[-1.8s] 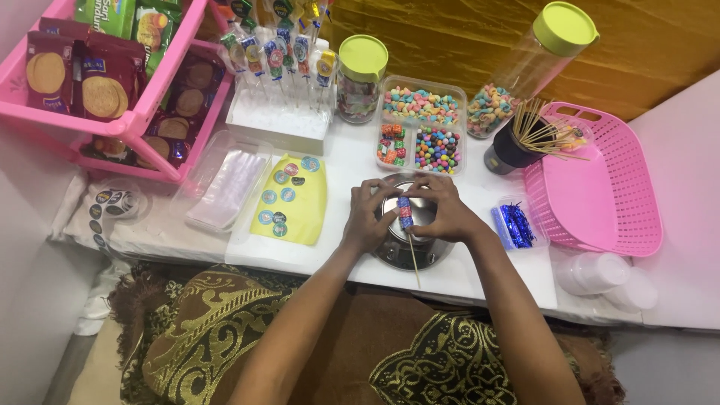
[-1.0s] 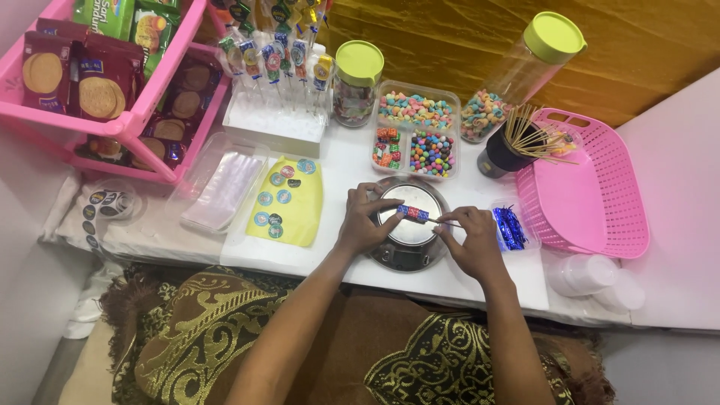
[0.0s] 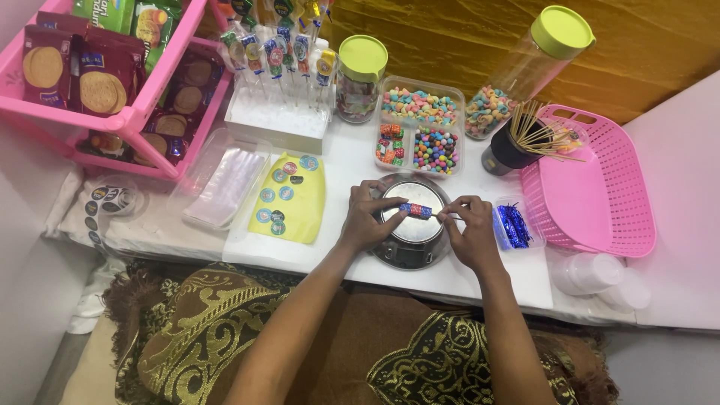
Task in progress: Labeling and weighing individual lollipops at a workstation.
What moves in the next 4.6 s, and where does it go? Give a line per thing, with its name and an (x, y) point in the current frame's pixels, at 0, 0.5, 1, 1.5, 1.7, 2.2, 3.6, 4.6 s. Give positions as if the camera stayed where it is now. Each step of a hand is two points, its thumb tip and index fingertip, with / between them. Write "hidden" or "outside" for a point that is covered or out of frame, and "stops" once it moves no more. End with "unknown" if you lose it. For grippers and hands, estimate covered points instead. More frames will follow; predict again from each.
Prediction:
right hand: (440, 215)/(444, 216) (443, 211)/(448, 210) (408, 224)/(429, 201) (406, 235)/(423, 188) (406, 234)/(421, 189) (407, 233)/(413, 206) (410, 231)/(416, 212) (423, 221)/(425, 206)

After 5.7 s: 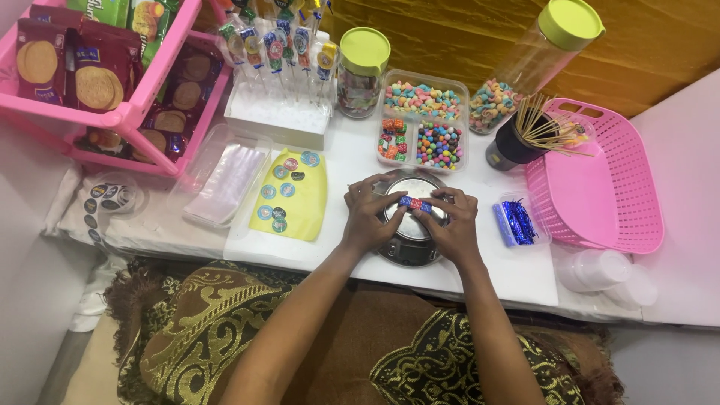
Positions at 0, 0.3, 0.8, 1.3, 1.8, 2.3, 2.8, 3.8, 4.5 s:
left hand: (405, 208)/(406, 194) (405, 209)/(406, 192) (402, 208)/(406, 196) (403, 209)/(406, 197) (402, 209)/(407, 198) (403, 209)/(406, 198) (405, 209)/(408, 200) (398, 215)/(391, 189) (412, 220)/(399, 222)
right hand: (414, 213)/(421, 201) (413, 212)/(421, 201) (408, 210)/(412, 198) (413, 212)/(420, 195) (414, 212)/(419, 198) (411, 210)/(415, 198) (419, 212)/(424, 203) (443, 226)/(458, 216) (443, 222)/(453, 221)

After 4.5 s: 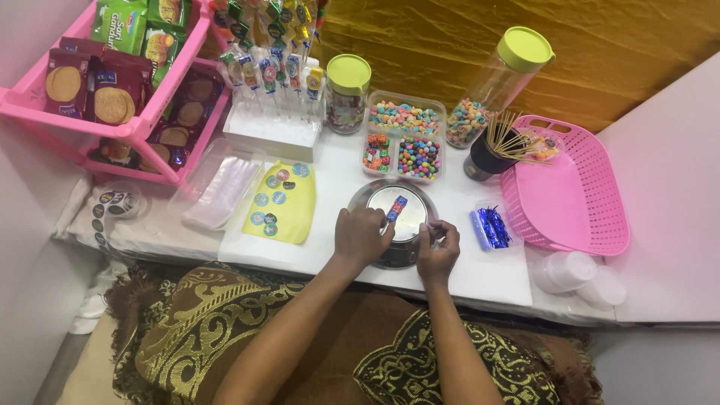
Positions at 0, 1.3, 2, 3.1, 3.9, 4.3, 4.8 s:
small clear plastic bag: hidden hidden hidden (187, 138) (359, 191) (366, 186) (391, 199)
left hand: (392, 222)/(382, 225) (402, 218)/(369, 207) (262, 163)/(262, 171) (196, 152)/(194, 153) (364, 192)/(367, 186) (370, 197)/(363, 189) (378, 208)/(377, 208)
right hand: (423, 226)/(432, 225) (462, 232)/(451, 231) (454, 229)/(460, 229) (450, 228)/(457, 231) (451, 227)/(459, 230) (463, 234)/(465, 235) (412, 206)/(421, 204)

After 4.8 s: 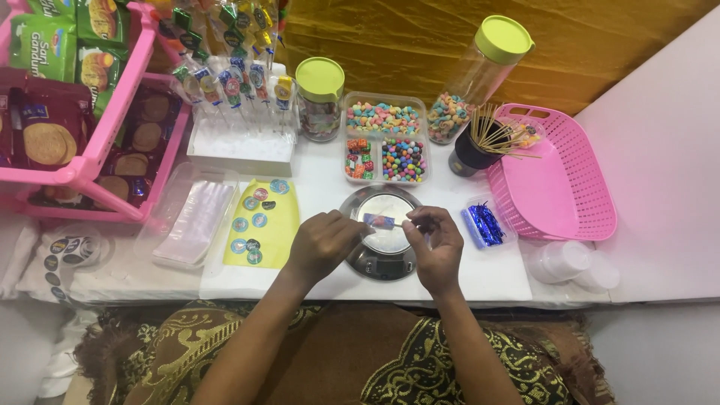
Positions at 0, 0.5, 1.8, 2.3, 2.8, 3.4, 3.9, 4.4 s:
small clear plastic bag: (382, 216) (388, 213) (350, 232) (351, 229) (345, 232) (344, 219) (345, 220) (340, 227)
left hand: (370, 227)/(369, 228) (378, 240)/(370, 207) (330, 196)/(340, 204) (322, 200)/(334, 202) (320, 203)/(329, 198) (321, 194)/(331, 192) (319, 196)/(336, 193) (338, 209)/(346, 201)
right hand: (406, 221)/(414, 217) (392, 227)/(405, 207) (367, 253)/(378, 223) (357, 257)/(365, 239) (360, 257)/(352, 246) (362, 253)/(372, 235) (365, 255)/(373, 227) (347, 265)/(359, 237)

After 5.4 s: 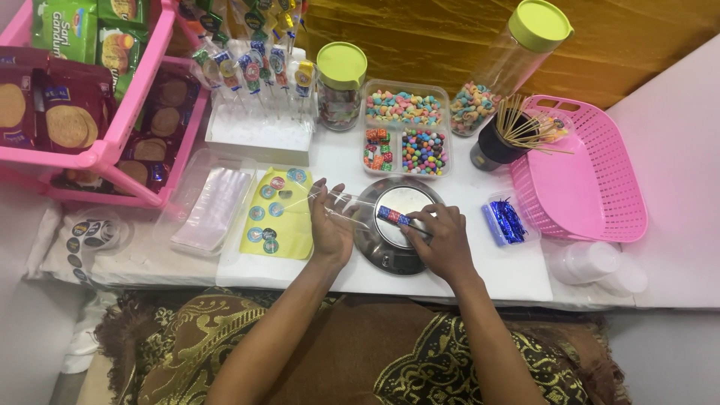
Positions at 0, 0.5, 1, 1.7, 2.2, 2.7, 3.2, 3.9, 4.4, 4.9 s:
blue and red wrapped candy on a wooden stick: (394, 216) (396, 218) (382, 217) (381, 218) (380, 210) (379, 205) (380, 207) (343, 189) (337, 198) (353, 208)
small clear plastic bag: (330, 206) (332, 208) (347, 201) (368, 208) (379, 214) (383, 216) (386, 219) (353, 197) (349, 203) (362, 209)
left hand: (322, 186)/(323, 180) (327, 187)/(325, 178) (353, 194)/(357, 177) (381, 210)/(392, 190) (390, 213)/(383, 182) (393, 209)/(409, 201) (405, 218)/(420, 236) (362, 192)/(381, 190) (355, 194)/(372, 189) (372, 205)/(384, 195)
right hand: (405, 226)/(410, 217) (405, 228)/(411, 220) (392, 228)/(398, 216) (401, 232)/(417, 210) (398, 230)/(403, 225) (394, 228)/(399, 230) (398, 229)/(406, 240) (439, 229)/(425, 219) (399, 242)/(407, 239) (381, 241)/(391, 231)

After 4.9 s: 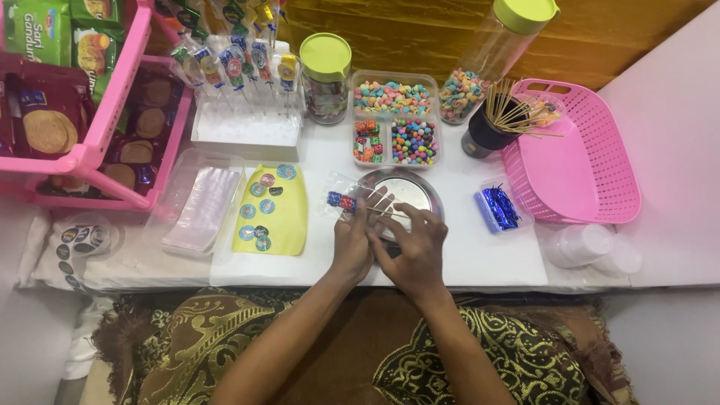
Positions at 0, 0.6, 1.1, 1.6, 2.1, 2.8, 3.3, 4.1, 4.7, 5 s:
blue and red wrapped candy on a wooden stick: (342, 201) (357, 203) (382, 198) (384, 199) (376, 202) (350, 167) (354, 164) (374, 165) (380, 165) (374, 162)
small clear plastic bag: (352, 202) (358, 205) (380, 200) (383, 200) (376, 203) (354, 171) (358, 169) (377, 170) (383, 170) (377, 167)
left hand: (361, 198)/(374, 187) (375, 203)/(390, 197) (392, 214)/(400, 211) (402, 217)/(402, 217) (396, 216)/(397, 225) (374, 172)/(381, 181) (376, 170)/(382, 179) (392, 179)/(394, 186) (400, 181)/(399, 196) (397, 177)/(397, 188)
right hand: (372, 234)/(382, 223) (387, 220)/(390, 211) (404, 218)/(401, 214) (402, 219)/(401, 216) (395, 228)/(396, 219) (407, 202)/(401, 192) (390, 205)/(395, 197) (412, 200)/(404, 188) (399, 200)/(402, 196) (399, 199)/(399, 191)

